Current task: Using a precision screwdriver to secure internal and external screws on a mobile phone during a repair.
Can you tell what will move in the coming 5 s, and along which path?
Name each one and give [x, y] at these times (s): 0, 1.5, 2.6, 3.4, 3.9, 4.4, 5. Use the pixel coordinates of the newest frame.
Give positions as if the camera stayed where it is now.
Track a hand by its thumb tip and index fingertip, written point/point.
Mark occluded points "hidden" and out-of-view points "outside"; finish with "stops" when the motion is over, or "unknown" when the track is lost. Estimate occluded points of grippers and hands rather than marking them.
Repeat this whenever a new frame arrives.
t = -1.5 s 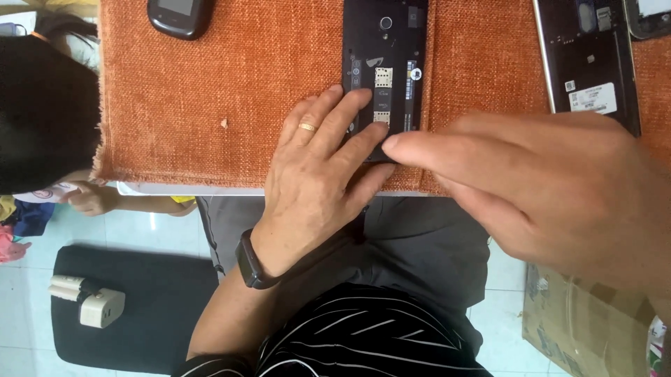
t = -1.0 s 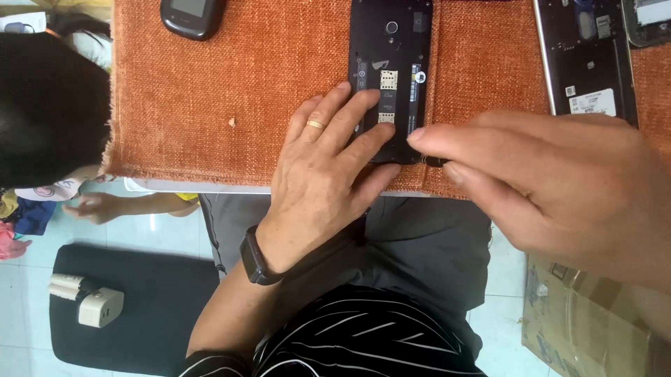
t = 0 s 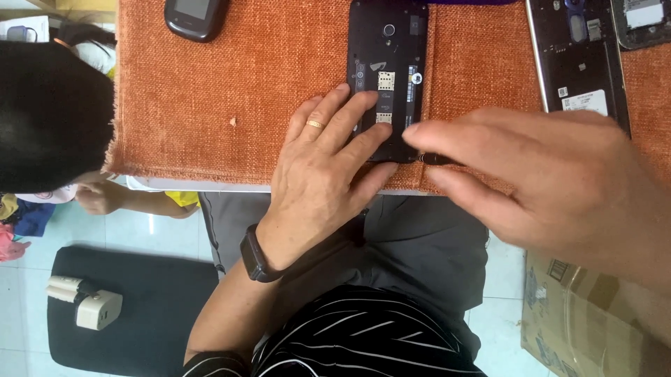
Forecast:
black precision screwdriver: [440, 159] [425, 160] [471, 151] [557, 117] [568, 119] [489, 143] [450, 145]
left hand: [397, 164]/[386, 125] [396, 162]/[384, 125] [403, 166]/[392, 127] [398, 1]/[374, 33] outside [363, 162]/[349, 91] [354, 163]/[351, 100]
right hand: [431, 162]/[420, 141] [440, 154]/[411, 138] [465, 139]/[446, 120] [542, 99]/[563, 48] [546, 123]/[589, 44] [462, 123]/[507, 72] [425, 120]/[454, 83]

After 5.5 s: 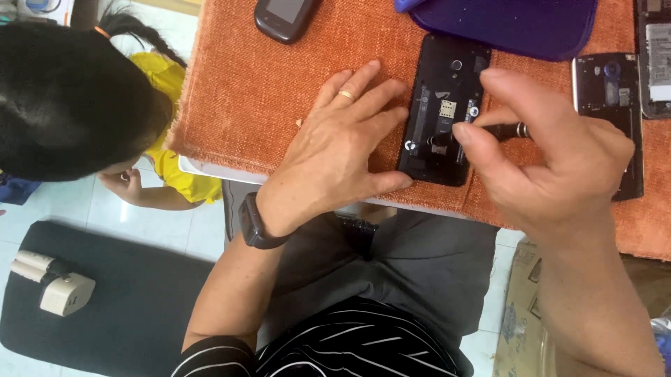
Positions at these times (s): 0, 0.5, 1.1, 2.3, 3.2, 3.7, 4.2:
black precision screwdriver: [491, 133] [510, 94] [481, 153] hidden hidden [428, 166] [414, 171]
left hand: [408, 183]/[405, 115] [400, 191]/[405, 121] [393, 187]/[405, 124] [402, 190]/[419, 127] [413, 177]/[414, 126] [401, 179]/[411, 123] [396, 187]/[414, 128]
right hand: [469, 110]/[493, 79] [483, 72]/[507, 28] [459, 123]/[474, 105] [421, 158]/[390, 141] [427, 176]/[397, 154] [434, 163]/[422, 149] [421, 161]/[422, 158]

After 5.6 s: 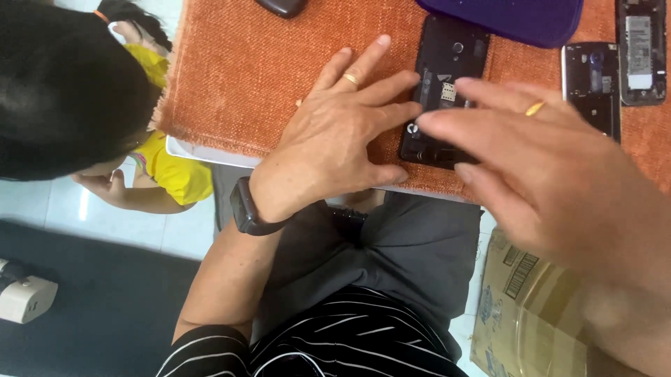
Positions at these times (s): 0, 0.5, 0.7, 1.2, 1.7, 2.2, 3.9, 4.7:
black precision screwdriver: [453, 156] [433, 155] [437, 155] [447, 156] [444, 156] [452, 161] [436, 154] hidden
left hand: [400, 177]/[421, 104] [405, 175]/[421, 106] [404, 169]/[415, 108] [402, 167]/[413, 109] [403, 161]/[411, 108] [405, 155]/[411, 105] [380, 118]/[401, 109] [384, 127]/[403, 105]
right hand: [462, 169]/[427, 126] [443, 167]/[425, 147] [454, 178]/[418, 162] [462, 162]/[432, 139] [454, 153]/[432, 142] [448, 162]/[434, 135] [469, 150]/[433, 115] [432, 178]/[387, 160]

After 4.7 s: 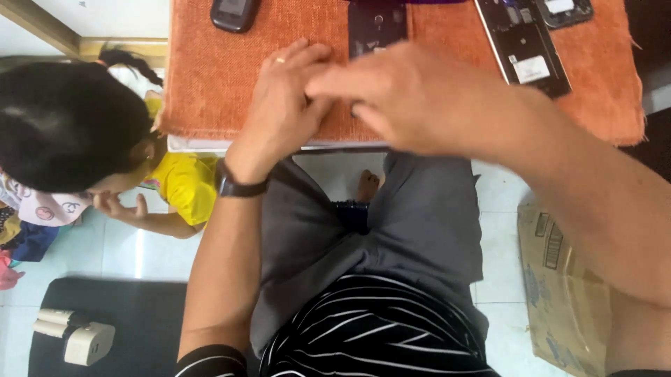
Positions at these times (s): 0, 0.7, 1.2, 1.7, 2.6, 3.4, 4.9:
left hand: [331, 91]/[342, 70] [352, 96]/[343, 64] [347, 104]/[346, 64] [342, 78]/[339, 55] [342, 75]/[339, 57] [343, 84]/[336, 63] [339, 83]/[335, 65]
right hand: [361, 106]/[316, 96] [349, 93]/[350, 95] [347, 73]/[369, 71] [349, 59]/[332, 59] [366, 78]/[339, 74] [379, 90]/[363, 91] [354, 86]/[348, 92]

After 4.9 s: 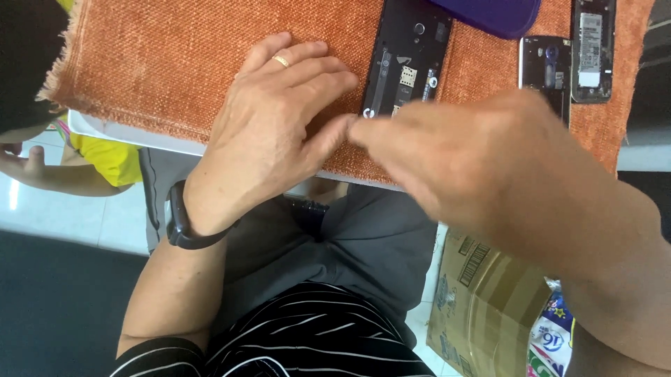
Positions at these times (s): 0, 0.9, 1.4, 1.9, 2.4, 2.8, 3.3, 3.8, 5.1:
black precision screwdriver: hidden [381, 143] [429, 135] [386, 142] [422, 134] [424, 153] [427, 149] hidden hidden
left hand: [357, 114]/[356, 83] [357, 114]/[354, 82] [362, 111]/[357, 78] [362, 112]/[359, 78] [345, 114]/[351, 103] [343, 126]/[348, 111] [344, 130]/[352, 105] [348, 130]/[356, 96] [364, 110]/[379, 92]
right hand: [381, 136]/[372, 142] [391, 122]/[436, 159] [415, 139]/[416, 107] [405, 143]/[458, 162] [377, 115]/[389, 127] [379, 136]/[378, 104] [412, 143]/[380, 89] [376, 145]/[379, 89] [388, 120]/[368, 103]

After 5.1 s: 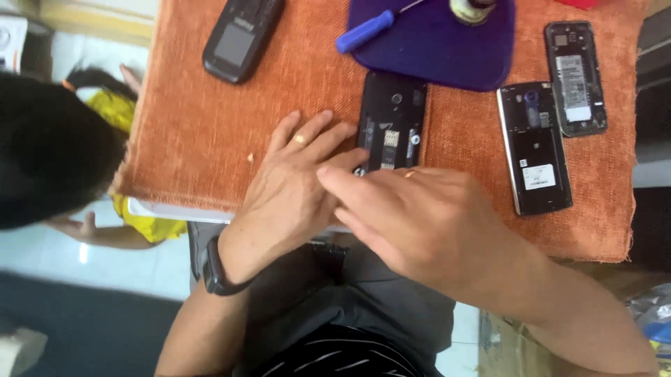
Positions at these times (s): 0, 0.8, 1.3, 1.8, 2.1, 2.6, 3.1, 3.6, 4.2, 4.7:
left hand: [348, 173]/[362, 154] [350, 177]/[359, 154] [344, 184]/[357, 151] [363, 170]/[367, 147] [359, 171]/[368, 143] [355, 156]/[367, 138] [357, 141]/[364, 129] [360, 143]/[362, 134] [361, 141]/[363, 132] [354, 153]/[376, 137]
right hand: [352, 189]/[332, 179] [378, 172]/[365, 180] [369, 171]/[365, 178] [388, 180]/[364, 187] [385, 177]/[365, 159] [390, 182]/[368, 170] [378, 174]/[375, 163] [370, 173]/[367, 167] [373, 182]/[372, 162] [373, 185]/[373, 174]

